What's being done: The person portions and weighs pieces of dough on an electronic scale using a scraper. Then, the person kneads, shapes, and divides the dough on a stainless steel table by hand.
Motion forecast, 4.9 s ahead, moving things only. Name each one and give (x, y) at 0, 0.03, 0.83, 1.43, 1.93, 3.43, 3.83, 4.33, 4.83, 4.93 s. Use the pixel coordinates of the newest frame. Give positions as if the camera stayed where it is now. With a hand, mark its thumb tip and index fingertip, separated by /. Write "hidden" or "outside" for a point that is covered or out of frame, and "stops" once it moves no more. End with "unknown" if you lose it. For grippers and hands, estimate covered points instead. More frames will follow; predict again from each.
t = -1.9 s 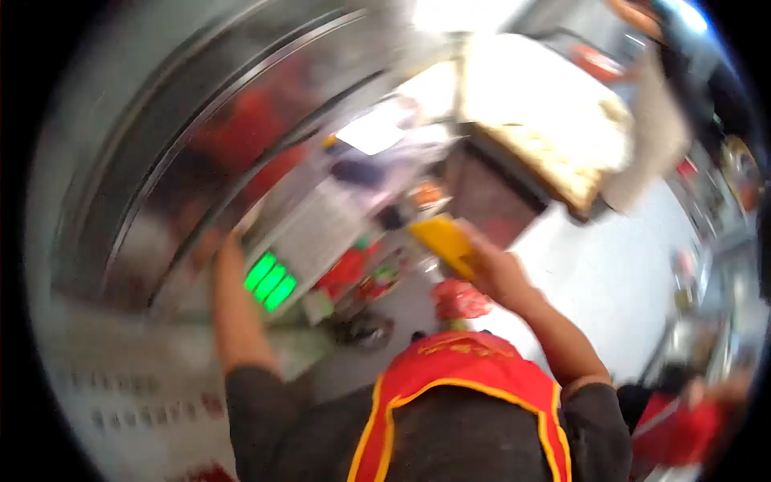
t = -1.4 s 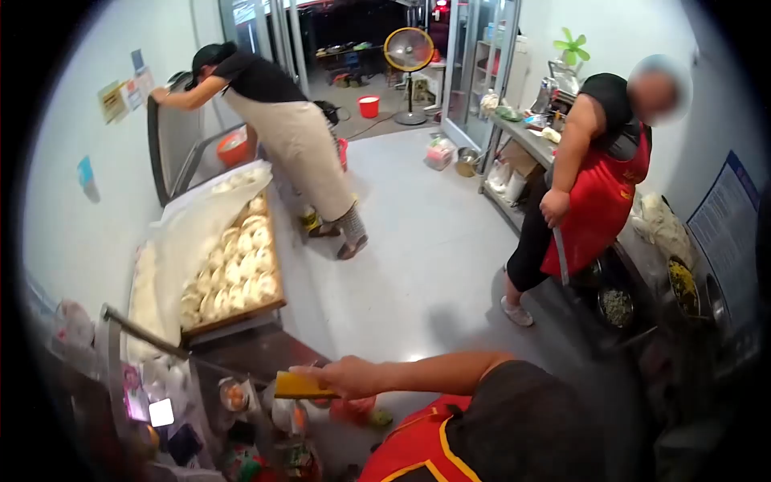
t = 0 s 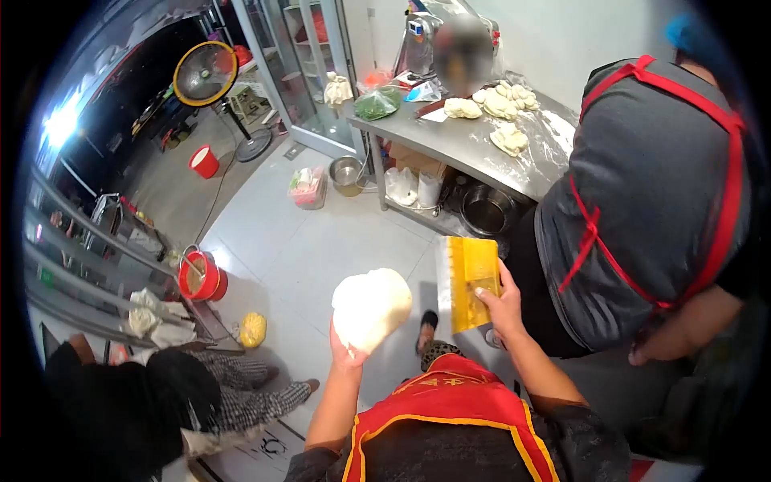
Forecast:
yellow dough scraper: (470, 283) (470, 279) (494, 197) (533, 192) (569, 226) (582, 163) (541, 174) stops
large dough lump: (371, 308) (373, 298) (475, 109) (509, 143) stops
large dough lump: (508, 140) (508, 140) (508, 140) (541, 116) (540, 116) (540, 116) (540, 116) (540, 116) (541, 124) (541, 124)
small dough scrap: hidden hidden hidden hidden (523, 108) (531, 111) (541, 99) (591, 133) hidden hidden
left hand: (341, 307)/(361, 291) (344, 293)/(364, 278) (474, 93)/(480, 100) (538, 119)/(543, 112) (528, 103)/(529, 109) (531, 110)/(533, 112) (533, 87)/(543, 98) (528, 70)/(543, 83) (538, 129)/(544, 115) (538, 128)/(544, 116)
right hand: (477, 293)/(490, 258) (480, 284)/(492, 251) (498, 161)/(516, 148) (543, 149)/(561, 147) (578, 186)/(589, 195) (587, 137)/(599, 135) (556, 134)/(570, 138) (598, 128)/(595, 128) (622, 149)/(633, 148) (618, 142)/(630, 141)

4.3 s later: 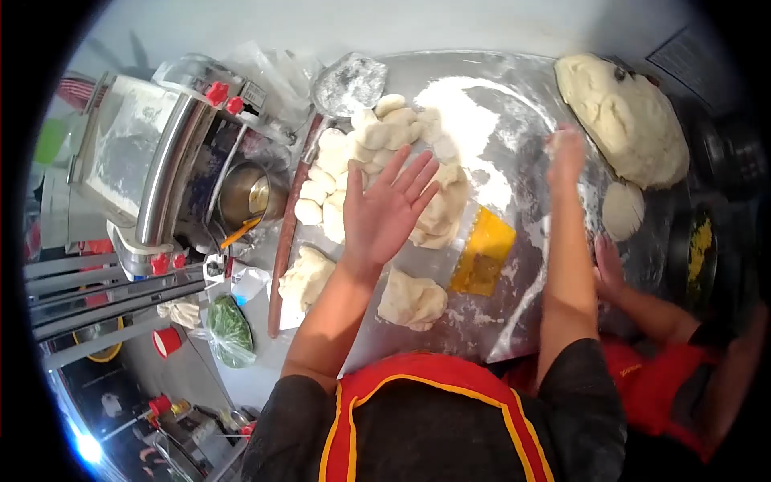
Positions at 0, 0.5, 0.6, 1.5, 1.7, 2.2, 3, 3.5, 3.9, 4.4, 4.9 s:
large dough lump: (441, 208) (448, 195) (448, 190) (406, 252) stops
small dough ball: hidden hidden hidden hidden hidden (325, 146) (509, 148) (535, 147) (535, 147) (535, 147) hidden
small dough ball: (308, 212) (308, 212) (308, 212) (304, 210) (312, 204) (303, 188) (324, 200) (531, 177) (542, 171) (542, 171) hidden
bunch of small dough pieces: (341, 152) (341, 152) (341, 152) (341, 152) (341, 152) (341, 152) (341, 152) (341, 152) (362, 159) (361, 158) (510, 129)
left hand: (350, 162)/(412, 149) (449, 228)/(447, 184) (446, 220)/(446, 182) (308, 210)/(312, 207) (312, 200)/(318, 200) (313, 176)/(316, 178) (314, 181)/(318, 172) (385, 180)/(388, 168) (321, 164)/(311, 170) (344, 157)/(334, 156) (442, 111)/(461, 109)
right hand: (566, 129)/(559, 124) (602, 109)/(620, 100) (596, 104)/(615, 93) (324, 161)/(342, 135) (318, 165)/(336, 136) (331, 179)/(333, 141) (494, 161)/(489, 161) (551, 169)/(535, 161) (386, 147)/(404, 151) (368, 147)/(372, 141) (543, 143)/(529, 135)

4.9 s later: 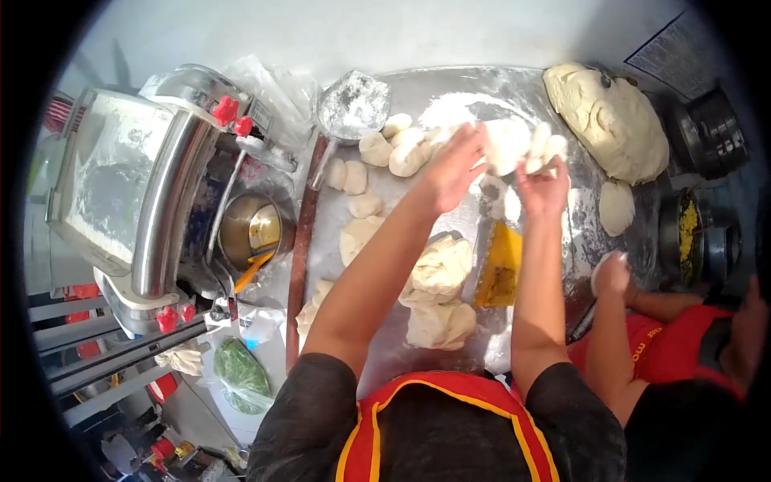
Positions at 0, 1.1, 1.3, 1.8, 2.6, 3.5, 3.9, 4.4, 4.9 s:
metal flour scoop: (353, 107) (353, 107) (353, 107) (353, 107) (353, 107) (353, 107) (353, 107) (353, 107) (393, 97)
bunch of small dough pieces: (520, 145) (538, 146) stops
bunch of small dough pieces: (404, 146) (397, 166) (404, 157) (398, 160) (566, 153) stops
few small dough pieces: (349, 178) (349, 178) (349, 178) (349, 178) (349, 178) (347, 181) (373, 188) (578, 148) (590, 196)
left hand: (479, 133)/(490, 130) (389, 187)/(373, 159) (398, 192)/(377, 152) (405, 180)/(401, 149) (369, 198)/(358, 187) (339, 200)/(316, 187) (370, 203)/(363, 185) (433, 154)/(402, 121) (380, 169)/(367, 168)
right hand: (556, 158)/(541, 150) (398, 180)/(403, 151) (402, 174)/(409, 144) (403, 168)/(417, 147) (460, 179)/(460, 156) (350, 180)/(357, 153) (373, 190)/(376, 172) (562, 162)/(586, 144) (405, 187)/(404, 180)

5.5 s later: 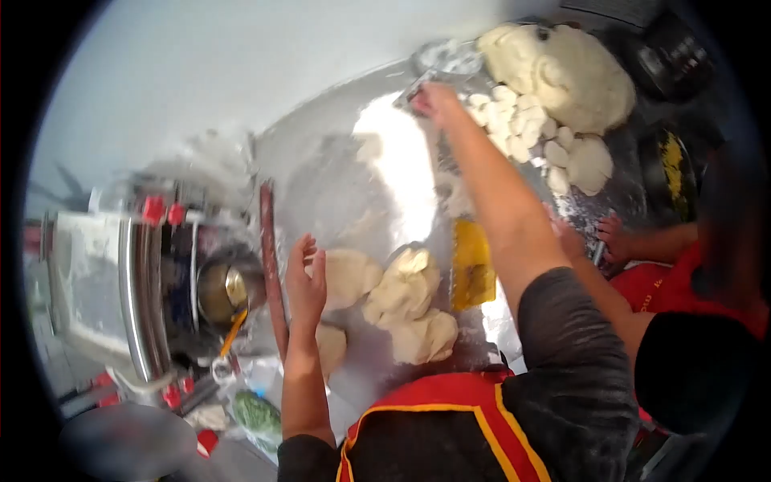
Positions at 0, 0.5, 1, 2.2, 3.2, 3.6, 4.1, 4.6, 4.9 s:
yellow dough scraper: (470, 263) (470, 263) (470, 263) (470, 263) (471, 258) (420, 285) (359, 127) (295, 127) (295, 127)
large dough lump: (402, 287) (402, 287) (386, 304) (310, 173) stops
smooth oval dough lump: (348, 278) (348, 278) (344, 270) (283, 205) (285, 216) (285, 216) (285, 216) (289, 232) (286, 242)
medium dough lump: (329, 349) (329, 349) (329, 349) (329, 349) (319, 336) (333, 290) (341, 280) stops
left hand: (321, 253)/(309, 235) (342, 318)/(306, 293) (350, 283)/(328, 258) (300, 223)/(266, 206) (328, 350)/(302, 330) (338, 309)/(316, 285) (312, 271)/(267, 249) (293, 233)/(272, 223) (287, 242)/(271, 229)
right hand: (424, 81)/(421, 83) (403, 289)/(405, 236) (394, 310)/(384, 294) (355, 168)/(347, 147) (464, 287)/(495, 257) (447, 322)/(446, 311) (355, 142)/(355, 140) (384, 208)/(390, 191) (390, 265)/(391, 249)

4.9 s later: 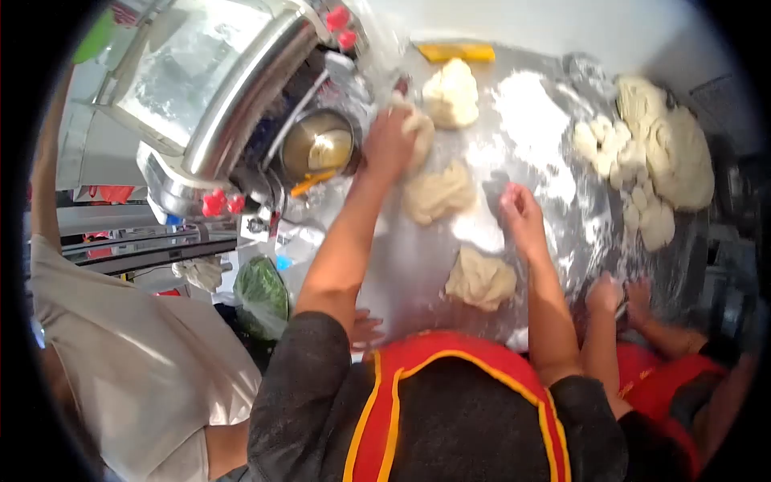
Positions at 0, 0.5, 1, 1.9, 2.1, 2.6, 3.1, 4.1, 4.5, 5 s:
large dough lump: (479, 278) (478, 282) (467, 295) (485, 296) (469, 296) (479, 279) (481, 255) (462, 291) (469, 252) (462, 292)
medium dough lump: (438, 193) (438, 193) (438, 193) (438, 193) (438, 193) (438, 193) (438, 193) (438, 193) (438, 193) (458, 190)
left hand: (416, 131)/(407, 113) (463, 254)/(472, 258) (463, 273)/(467, 264) (495, 265)/(488, 269) (482, 314)/(481, 303) (492, 258)/(485, 263) (495, 231)/(487, 229) (459, 299)/(457, 289) (468, 234)/(465, 223) (456, 196)/(449, 171)
right hand: (502, 197)/(505, 186) (482, 284)/(484, 273) (481, 286)/(499, 267) (519, 277)/(511, 271) (483, 310)/(492, 296) (515, 266)/(504, 269) (500, 234)/(504, 231) (459, 296)/(467, 285) (469, 232)/(478, 229) (452, 312)/(465, 309)

